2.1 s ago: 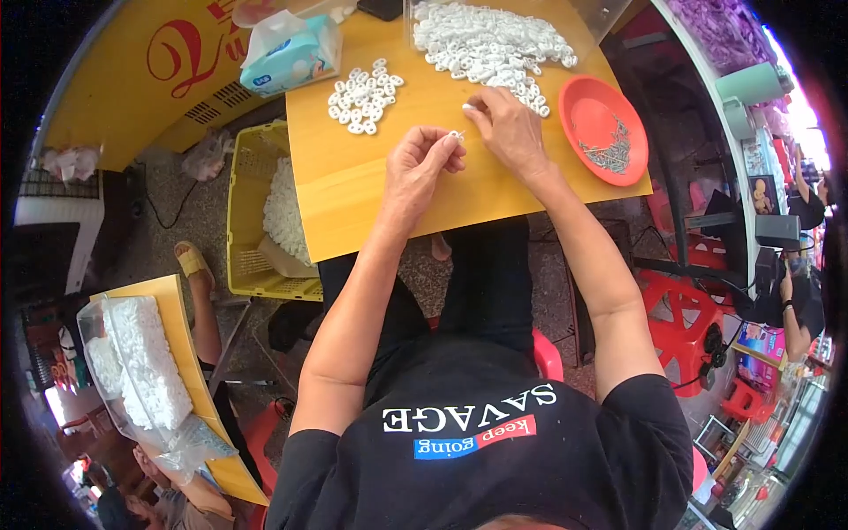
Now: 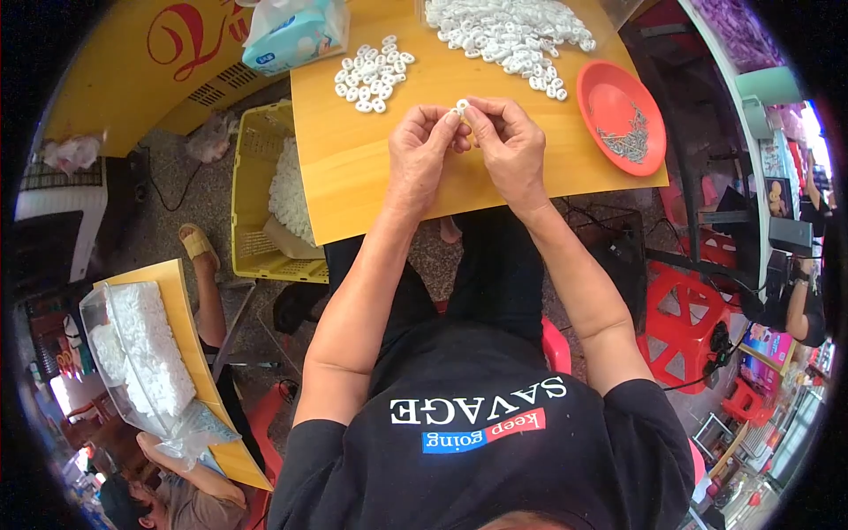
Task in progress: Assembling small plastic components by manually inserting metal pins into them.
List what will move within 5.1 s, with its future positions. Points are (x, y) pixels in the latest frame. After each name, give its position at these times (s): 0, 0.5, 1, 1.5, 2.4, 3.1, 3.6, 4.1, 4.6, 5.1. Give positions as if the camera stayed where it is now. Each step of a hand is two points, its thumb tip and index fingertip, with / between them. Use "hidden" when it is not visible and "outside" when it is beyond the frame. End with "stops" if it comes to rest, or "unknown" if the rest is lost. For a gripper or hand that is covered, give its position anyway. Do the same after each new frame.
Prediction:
small white plastic insert: (454, 113) (459, 108) (419, 131) (312, 166) hidden hidden hidden hidden hidden hidden
white oval two-hole plastic shell: (462, 105) (462, 103) (419, 129) (312, 166) hidden hidden hidden hidden hidden hidden
small white plastic insert: hidden hidden hidden hidden hidden (495, 86) (481, 88) (452, 110) (458, 126) (461, 126)
left hand: (454, 115)/(455, 115) (455, 111)/(458, 110) (412, 132)/(440, 125) (318, 169)/(324, 150) (453, 121)/(457, 109) (455, 124)/(462, 116) unknown
right hand: (470, 112)/(470, 105) (472, 106)/(469, 102) (444, 136)/(445, 99) (424, 151)/(417, 126) (520, 69)/(520, 61) (514, 79)/(513, 74) (493, 89)/(496, 83) (463, 108)/(463, 106) (510, 113)/(513, 109) (591, 108)/(590, 102)

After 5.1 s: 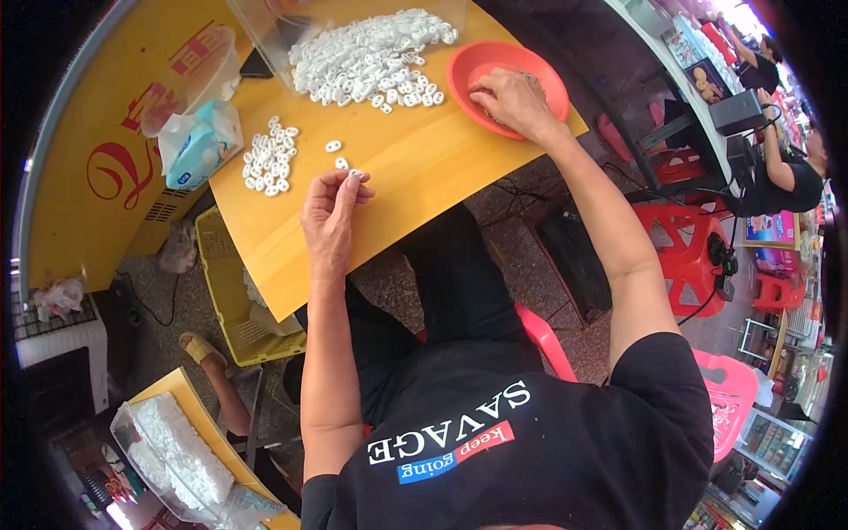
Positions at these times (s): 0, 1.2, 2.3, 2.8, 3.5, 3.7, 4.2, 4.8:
small white plastic insert: (356, 174) (359, 166) (351, 166) (352, 168) (327, 171) (331, 170) (344, 171) (353, 173)
white oval two-hole plastic shell: (334, 146) (334, 146) (334, 146) (334, 146) (336, 140) (347, 128) (366, 156) (365, 161)
left hand: (353, 177)/(354, 173) (355, 171)/(360, 171) (351, 169)/(354, 170) (352, 172)/(355, 172) (327, 174)/(332, 174) (330, 174)/(336, 174) (343, 176)/(346, 173) (347, 177)/(351, 173)
right hand: (479, 95)/(477, 89) (363, 151)/(364, 155) (354, 160)/(359, 165) (355, 163)/(366, 166) (339, 138)/(338, 127) (350, 135)/(346, 128) (374, 160)/(360, 152) (372, 160)/(361, 151)

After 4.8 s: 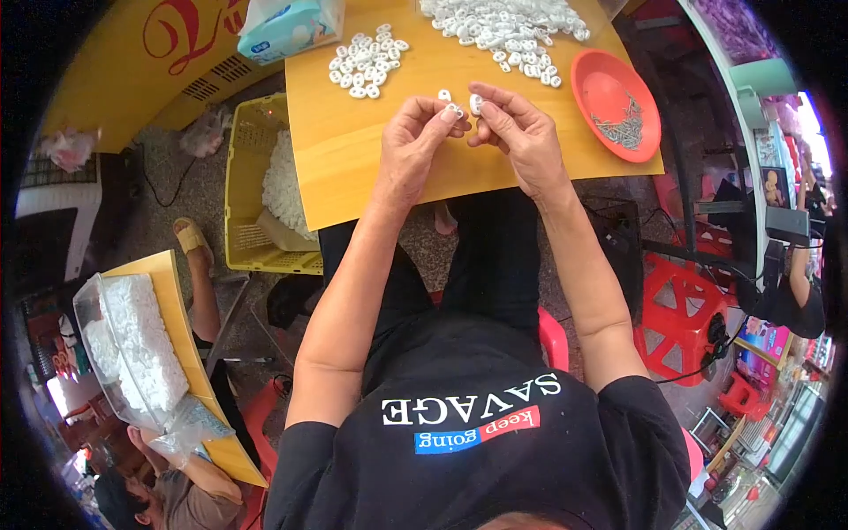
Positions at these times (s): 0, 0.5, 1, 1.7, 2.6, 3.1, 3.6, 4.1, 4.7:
small white plastic insert: (456, 110) (458, 115) (461, 117) (460, 115) (454, 105) (377, 182) (273, 174) hidden hidden
white oval two-hole plastic shell: (476, 103) (476, 105) (474, 107) (473, 107) (458, 101) (377, 183) (273, 175) hidden hidden
left hand: (450, 110)/(452, 109) (455, 115)/(455, 115) (460, 118)/(458, 120) (458, 116)/(457, 119) (454, 111)/(456, 107) (377, 183)/(400, 170) (284, 174)/(286, 162) (352, 139)/(344, 117) (464, 113)/(466, 98)
right hand: (484, 106)/(472, 93) (486, 107)/(477, 95) (484, 109)/(477, 94) (482, 107)/(474, 96) (467, 106)/(464, 90) (399, 185)/(400, 134) (414, 118)/(414, 103) (445, 91)/(449, 83) (501, 71)/(509, 69)

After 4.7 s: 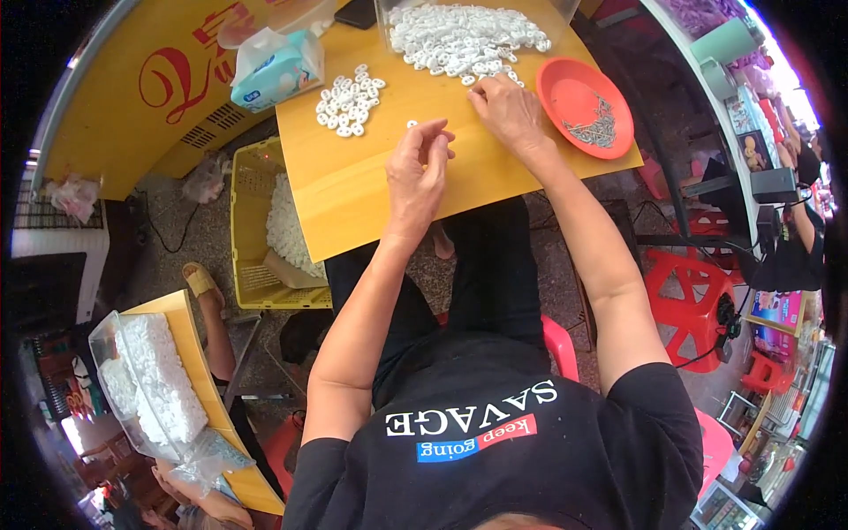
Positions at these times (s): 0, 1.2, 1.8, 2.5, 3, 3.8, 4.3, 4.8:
right hand: (474, 93)/(481, 91) (565, 95)/(563, 93) (567, 90)/(570, 87) (462, 121)/(456, 122) (461, 123)/(456, 125) (461, 125)/(467, 126) (457, 126)/(462, 130) (458, 123)/(465, 119)

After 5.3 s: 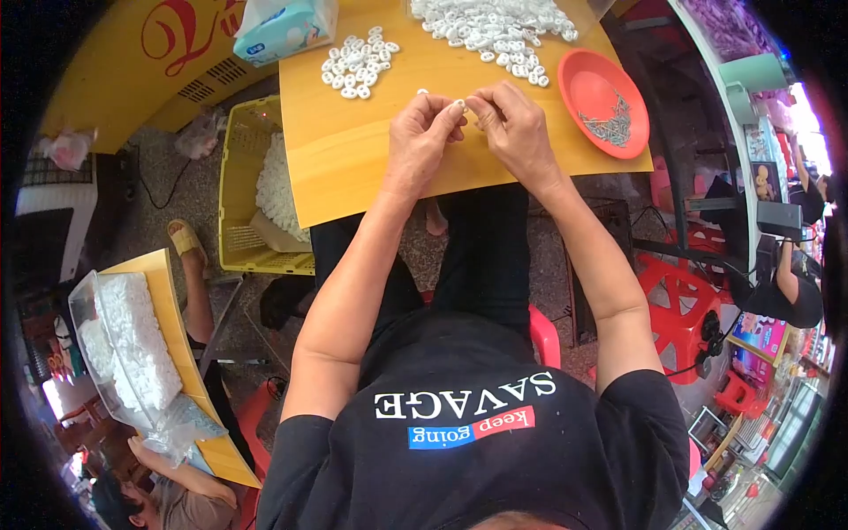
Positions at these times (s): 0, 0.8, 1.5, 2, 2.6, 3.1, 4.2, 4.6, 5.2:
white oval two-hole plastic shell: (423, 93) (423, 93) (447, 89) (459, 108) (459, 105) (458, 107) (449, 107) (450, 107) (382, 123)
small white plastic insert: (461, 103) (440, 127) (425, 102) (437, 108) (437, 109) (444, 111) (446, 110) (449, 108) (382, 123)
left hand: (459, 106)/(459, 110) (439, 132)/(439, 133) (419, 105)/(421, 101) (437, 111)/(438, 108) (435, 111)/(437, 109) (442, 113)/(443, 114) (443, 113)/(444, 118) (439, 111)/(445, 110) (378, 129)/(397, 116)
right hand: (473, 100)/(481, 102) (463, 89)/(464, 94) (458, 86)/(447, 100) (462, 107)/(455, 96) (464, 105)/(456, 94) (470, 107)/(462, 96) (457, 113)/(457, 102) (463, 105)/(461, 87) (401, 126)/(404, 85)

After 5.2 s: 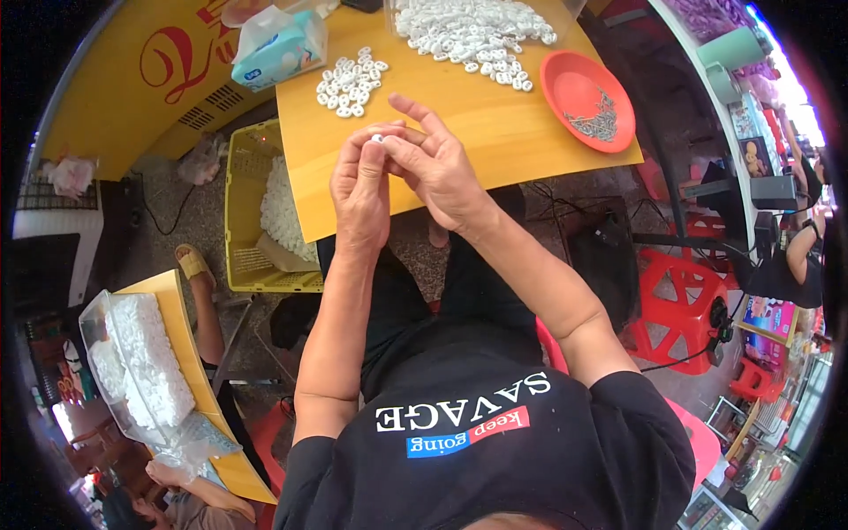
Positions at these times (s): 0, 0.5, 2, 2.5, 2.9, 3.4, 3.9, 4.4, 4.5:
small white plastic insert: hidden hidden hidden (432, 116) (428, 122) (428, 128) stops
left hand: (372, 143)/(390, 130) (358, 136)/(370, 119) (435, 136)/(442, 125) (426, 124)/(430, 117) (425, 127)/(426, 126) (429, 137)/(432, 121) (423, 132)/(420, 126) (428, 136)/(425, 129) (429, 137)/(426, 130)
right hand: (393, 139)/(394, 100) (397, 143)/(395, 108) (481, 81)/(488, 77) (441, 118)/(441, 125) (437, 126)/(440, 129) (434, 123)/(437, 130) (605, 94)/(606, 89) (590, 98)/(593, 96) (585, 95)/(586, 91)

